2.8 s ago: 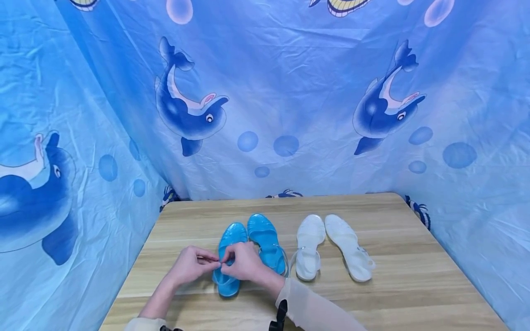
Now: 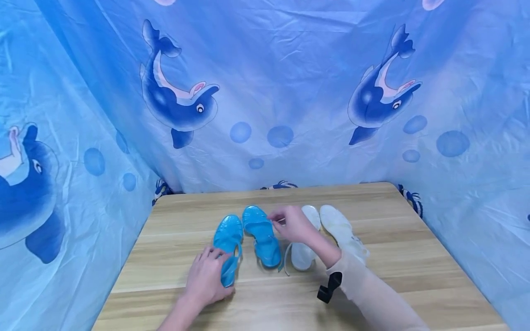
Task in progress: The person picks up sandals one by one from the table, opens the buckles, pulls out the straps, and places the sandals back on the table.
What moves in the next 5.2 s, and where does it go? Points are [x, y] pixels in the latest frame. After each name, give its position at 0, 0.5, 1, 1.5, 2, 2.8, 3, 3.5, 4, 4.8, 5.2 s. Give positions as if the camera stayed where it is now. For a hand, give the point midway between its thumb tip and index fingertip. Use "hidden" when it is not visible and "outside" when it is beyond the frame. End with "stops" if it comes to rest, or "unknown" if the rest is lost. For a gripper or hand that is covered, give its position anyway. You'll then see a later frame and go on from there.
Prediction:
left hand: [227, 274] [247, 245] [265, 240] stops
right hand: [264, 223] [267, 238] [267, 239] [267, 245] [269, 243] [270, 247] stops

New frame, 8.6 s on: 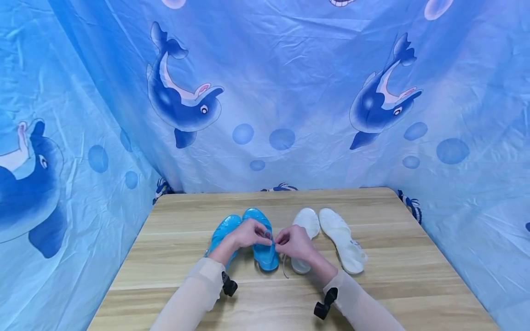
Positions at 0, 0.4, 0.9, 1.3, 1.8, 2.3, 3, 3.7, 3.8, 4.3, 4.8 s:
left hand: [267, 244] [263, 243] [267, 243] [266, 243] [266, 244] [267, 244] [268, 242] [267, 241] [267, 241] [267, 240] [266, 226]

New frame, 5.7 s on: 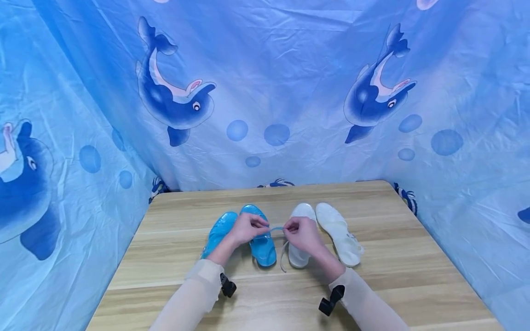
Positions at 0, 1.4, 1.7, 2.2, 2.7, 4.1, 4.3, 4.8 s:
left hand: [264, 229] [256, 239] [257, 239] [254, 239] [260, 236] stops
right hand: [279, 233] [258, 237] stops

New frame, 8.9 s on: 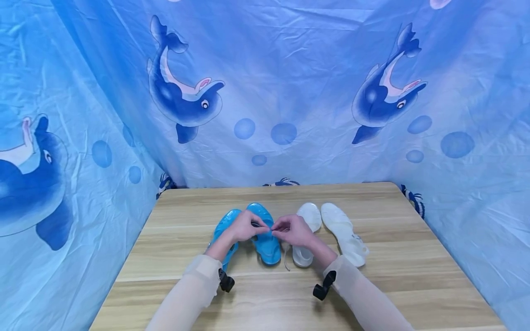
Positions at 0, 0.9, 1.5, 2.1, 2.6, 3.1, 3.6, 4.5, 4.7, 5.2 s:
left hand: [264, 231] [265, 233] [262, 233] [266, 232] [266, 231] [264, 233] [263, 233] [262, 232] [263, 226] [234, 210]
right hand: [267, 234] [270, 235] [269, 236] [269, 235] [268, 235] [268, 236] [269, 236] [269, 235] [269, 233] [274, 222]

